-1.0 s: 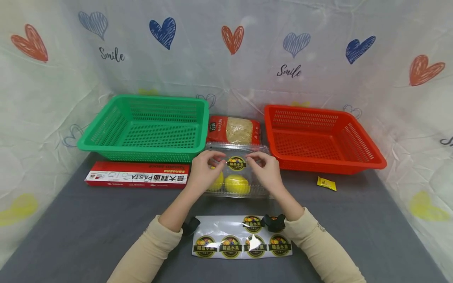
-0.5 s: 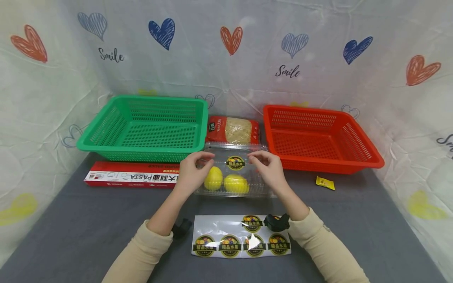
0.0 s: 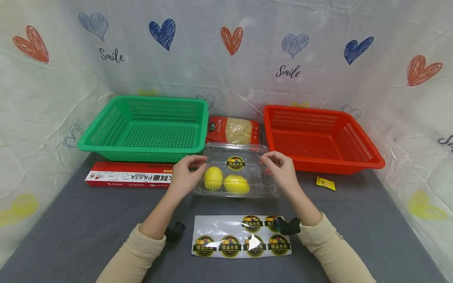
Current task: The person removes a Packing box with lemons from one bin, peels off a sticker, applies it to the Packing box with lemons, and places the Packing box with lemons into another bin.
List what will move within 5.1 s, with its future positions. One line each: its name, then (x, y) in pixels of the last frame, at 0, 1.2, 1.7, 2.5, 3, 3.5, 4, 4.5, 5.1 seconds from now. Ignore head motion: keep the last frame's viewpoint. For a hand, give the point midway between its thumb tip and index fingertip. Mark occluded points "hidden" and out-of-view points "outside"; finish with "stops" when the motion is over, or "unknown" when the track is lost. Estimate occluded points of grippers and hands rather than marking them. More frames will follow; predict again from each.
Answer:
right hand: (260, 158) (294, 159) (304, 163) (317, 164) (322, 165) (327, 161) (328, 159) stops

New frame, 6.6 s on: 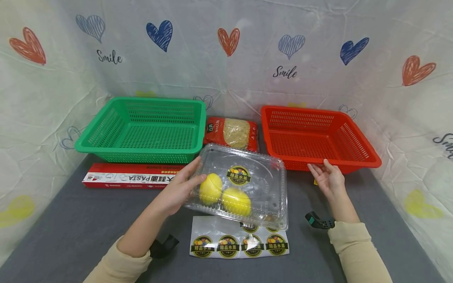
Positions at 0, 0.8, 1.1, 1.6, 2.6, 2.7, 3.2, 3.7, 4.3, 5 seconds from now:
clear plastic box with lemons: (238, 185) (248, 159) (256, 148) (263, 139) (292, 128) (295, 127) (307, 125) (309, 128) (309, 131) (306, 135)
left hand: (202, 166) (208, 146) (216, 136) (225, 127) (254, 116) (257, 115) (271, 115) (275, 118) (277, 121) (276, 126)

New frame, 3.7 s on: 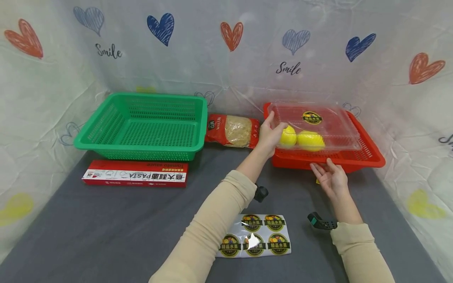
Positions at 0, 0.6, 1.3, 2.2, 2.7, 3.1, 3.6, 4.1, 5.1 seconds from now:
clear plastic box with lemons: (314, 127) (313, 130) (310, 134) (307, 137) (307, 137) (307, 137) (308, 138) stops
left hand: (279, 116) (281, 119) (280, 124) (284, 125) (287, 125) (288, 132) (290, 136) (289, 139) (295, 144)

